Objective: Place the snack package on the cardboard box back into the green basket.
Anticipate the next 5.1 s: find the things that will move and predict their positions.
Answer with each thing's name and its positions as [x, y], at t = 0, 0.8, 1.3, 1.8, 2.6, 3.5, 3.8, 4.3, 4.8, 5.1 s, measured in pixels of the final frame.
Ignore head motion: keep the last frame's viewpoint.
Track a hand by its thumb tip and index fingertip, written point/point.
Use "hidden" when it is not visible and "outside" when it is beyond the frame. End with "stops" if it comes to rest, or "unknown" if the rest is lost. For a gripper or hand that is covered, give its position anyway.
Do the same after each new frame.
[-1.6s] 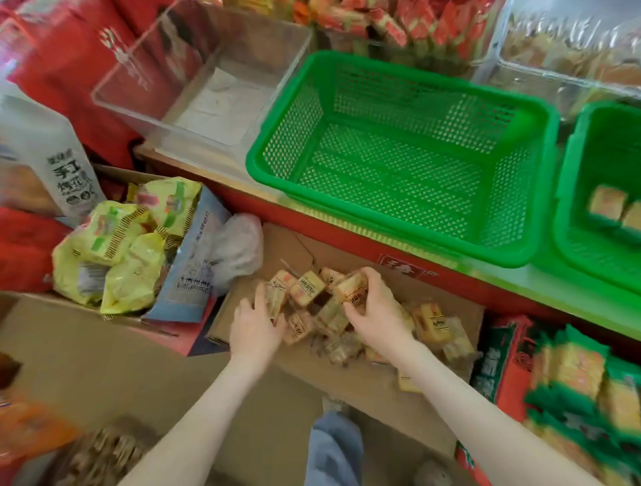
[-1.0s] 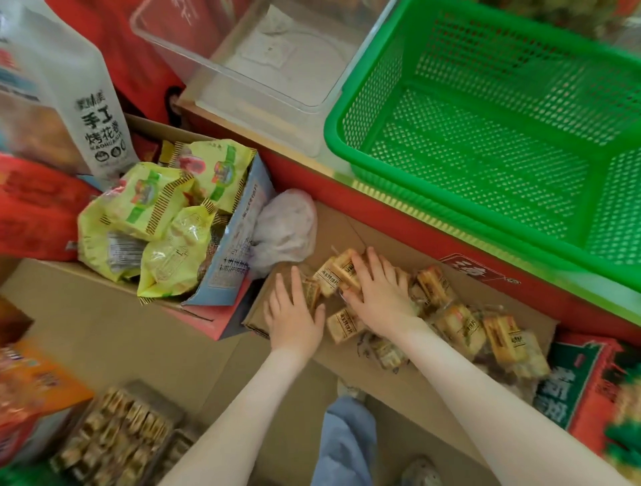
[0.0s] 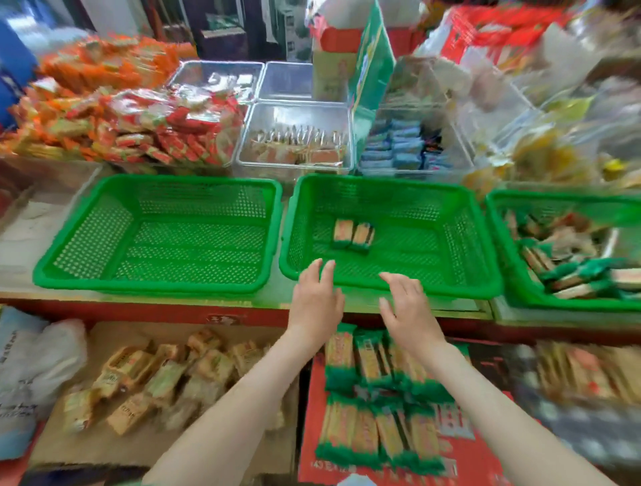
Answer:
green-edged cracker pack: [343, 233] [343, 228] [347, 223] [340, 295] [339, 412] hidden hidden hidden hidden hidden
green-edged cracker pack: [363, 235] [361, 234] [378, 239] [414, 269] [363, 416] hidden hidden hidden hidden hidden
green-edged cracker pack: hidden hidden hidden hidden hidden hidden hidden [566, 247] [600, 262] [620, 266]
green-edged cracker pack: hidden hidden hidden hidden hidden hidden [632, 276] outside outside outside
left hand: [336, 297]/[328, 268] [347, 239]/[349, 219] [352, 236]/[357, 221] [351, 323]/[360, 297] [341, 435]/[344, 396] [589, 293]/[593, 272] [604, 285]/[597, 266] [543, 277]/[556, 245] [574, 279]/[583, 248] [590, 294]/[614, 264]
right hand: [382, 301]/[382, 283] [360, 245]/[356, 223] [379, 256]/[369, 233] [410, 296]/[402, 252] [358, 433]/[371, 393] outside [624, 286]/[617, 251] [638, 272]/[635, 242] outside outside/[639, 277]

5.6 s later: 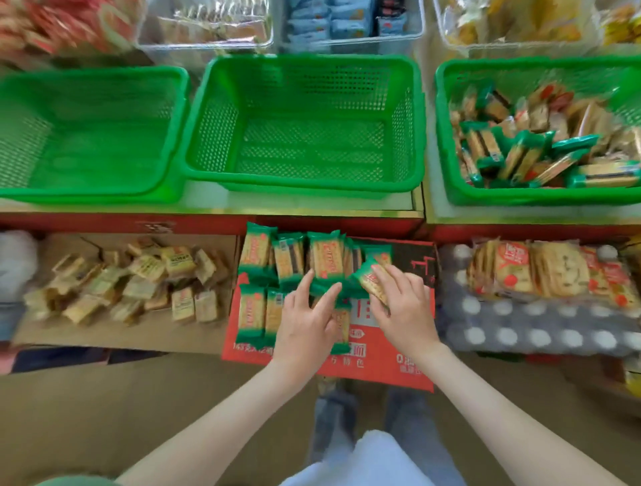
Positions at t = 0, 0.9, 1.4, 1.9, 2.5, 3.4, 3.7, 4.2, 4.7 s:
green-edged cracker pack: [319, 306] [306, 317] stops
green-edged cracker pack: [376, 280] [336, 327] hidden hidden hidden [341, 336] stops
green-edged cracker pack: [484, 143] [484, 143] [484, 143] [484, 143] [477, 137] [443, 166] [325, 254] [306, 296] [339, 320]
green-edged cracker pack: [559, 167] [559, 167] [559, 167] [559, 167] [542, 178] [504, 179] [373, 311] [333, 330] [383, 323]
left hand: [328, 321]/[335, 284] [323, 315]/[313, 284] [403, 262]/[405, 247] [512, 161]/[511, 136] [491, 156]/[481, 118] [447, 201]/[453, 147] [331, 281]/[327, 238] [310, 319]/[304, 276] [358, 339]/[353, 294]
right hand: [375, 297]/[375, 270] [343, 320]/[350, 292] [420, 284]/[424, 256] [574, 172]/[573, 140] [559, 173]/[541, 152] [529, 187]/[525, 171] [379, 311]/[379, 304] [337, 318]/[348, 315] [381, 322]/[381, 309]

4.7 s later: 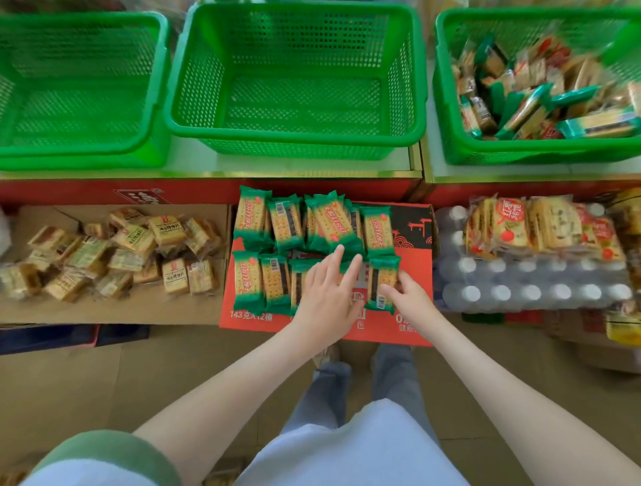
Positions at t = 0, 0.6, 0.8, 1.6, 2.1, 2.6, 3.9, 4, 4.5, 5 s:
green-edged cracker pack: [383, 284] [373, 295] [373, 295] hidden hidden hidden hidden hidden hidden hidden
green-edged cracker pack: [525, 110] [525, 110] [525, 110] [524, 84] [516, 92] [512, 91] [320, 238] [321, 258] [364, 276] [364, 279]
green-edged cracker pack: hidden hidden hidden [563, 95] [626, 56] outside [381, 291] [375, 290] [373, 299] [371, 309]
left hand: [360, 297]/[354, 253] [407, 238]/[406, 204] [462, 172]/[462, 142] [526, 103]/[562, 71] [516, 122]/[549, 93] [519, 119]/[537, 91] [329, 261]/[302, 217] [328, 281]/[305, 236] [373, 300]/[353, 254] [352, 303]/[352, 268]
right hand: [381, 283]/[380, 271] [428, 248]/[427, 227] [508, 181]/[518, 147] [579, 133]/[575, 98] [613, 96]/outside [624, 114]/outside [373, 304]/[390, 297] [367, 302]/[385, 289] [365, 285]/[362, 277] [368, 288]/[372, 284]

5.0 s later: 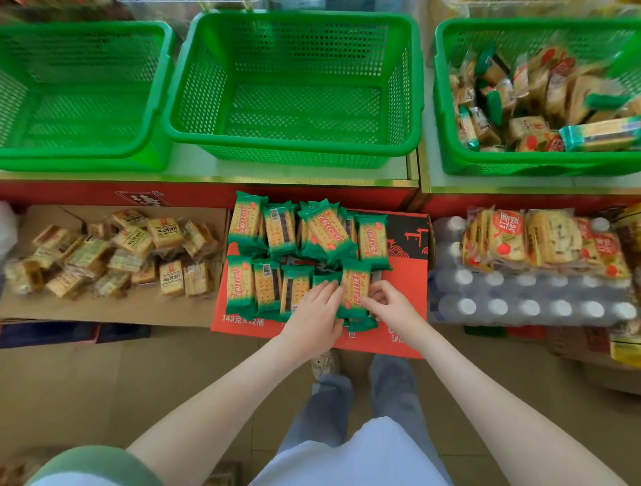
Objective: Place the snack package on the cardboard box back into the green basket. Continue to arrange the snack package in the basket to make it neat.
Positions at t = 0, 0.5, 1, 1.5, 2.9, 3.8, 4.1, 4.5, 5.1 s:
green-edged cracker pack: [355, 288] [368, 292] [396, 282] hidden hidden hidden hidden hidden hidden
green-edged cracker pack: [500, 101] [500, 101] [500, 101] [494, 99] [311, 247] [403, 301] [385, 302] stops
green-edged cracker pack: [602, 134] [602, 134] [602, 134] [596, 136] [356, 300] [361, 304] [361, 304] [361, 304] hidden
left hand: [342, 312]/[344, 276] [365, 306]/[370, 284] [492, 158]/[502, 133] [499, 116]/[514, 103] [315, 283]/[304, 252] [358, 324]/[359, 282] [363, 312]/[365, 274] [482, 181]/[480, 152] [470, 114]/[468, 76]
right hand: [359, 297]/[363, 293] [377, 286]/[384, 264] [564, 148]/[566, 123] [594, 139]/[577, 110] [347, 293]/[375, 276] [401, 306]/[411, 281] [389, 297]/[398, 280] [514, 198]/[524, 165] [479, 126]/[467, 105]

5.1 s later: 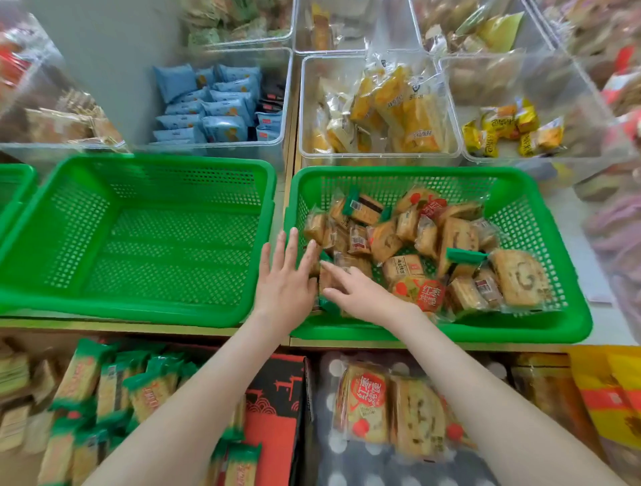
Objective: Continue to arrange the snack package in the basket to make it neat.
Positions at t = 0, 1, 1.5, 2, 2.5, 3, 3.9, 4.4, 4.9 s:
green-edged cracker pack: [322, 281] [341, 224] [314, 218] [305, 242] [194, 377] [142, 452] [180, 484] hidden hidden
green-edged cracker pack: [366, 209] [366, 209] [350, 204] [363, 204] [259, 409] [228, 485] outside stops
left hand: [315, 270]/[312, 232] [357, 232]/[327, 191] [329, 225]/[298, 184] [321, 256]/[287, 207] [199, 402]/[166, 347] [135, 485]/[107, 429] outside/[183, 458] [294, 400]/[298, 356] [350, 276]/[368, 252]
right hand: [323, 285]/[320, 255] [349, 250]/[346, 207] [356, 216]/[361, 182] [349, 220]/[373, 179] [235, 402]/[268, 365] [223, 474]/[252, 453] outside/[233, 459] [341, 387]/[344, 353] [411, 265]/[392, 226]

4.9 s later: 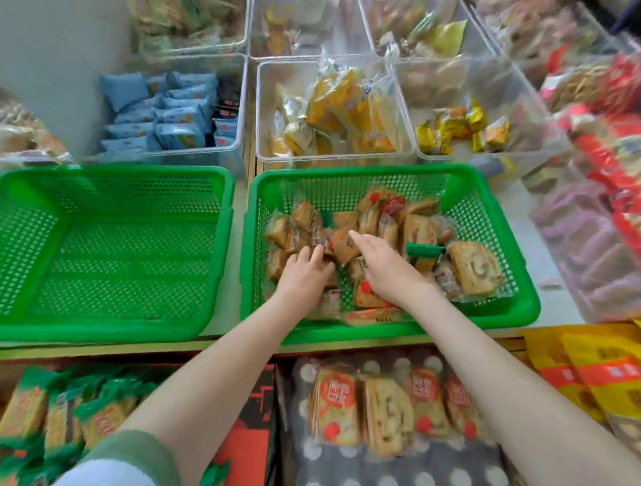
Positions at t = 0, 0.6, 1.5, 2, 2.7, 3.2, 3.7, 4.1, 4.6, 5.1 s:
small clear-wrapped cake pack: [322, 274] [317, 269] outside outside outside outside hidden hidden hidden hidden
wrapped cake slice with red label: [345, 245] [344, 230] outside outside outside [103, 442] [448, 474] [429, 394] [430, 404] [430, 404]
wrapped swirl cake slice: [475, 268] [475, 268] [475, 268] [475, 268] [475, 268] [475, 268] [475, 268] [475, 268] [473, 258] [456, 259]
left hand: [315, 278]/[332, 253] [302, 285]/[324, 248] outside outside outside [74, 482]/[72, 428] outside/[322, 450] [364, 434]/[366, 389] [382, 285]/[395, 263] [386, 304]/[409, 287]
right hand: [374, 263]/[353, 226] [343, 248]/[350, 210] outside outside outside [93, 459]/[141, 406] [428, 473]/[484, 454] [420, 397]/[449, 378] [448, 279]/[466, 251] [448, 271]/[451, 235]

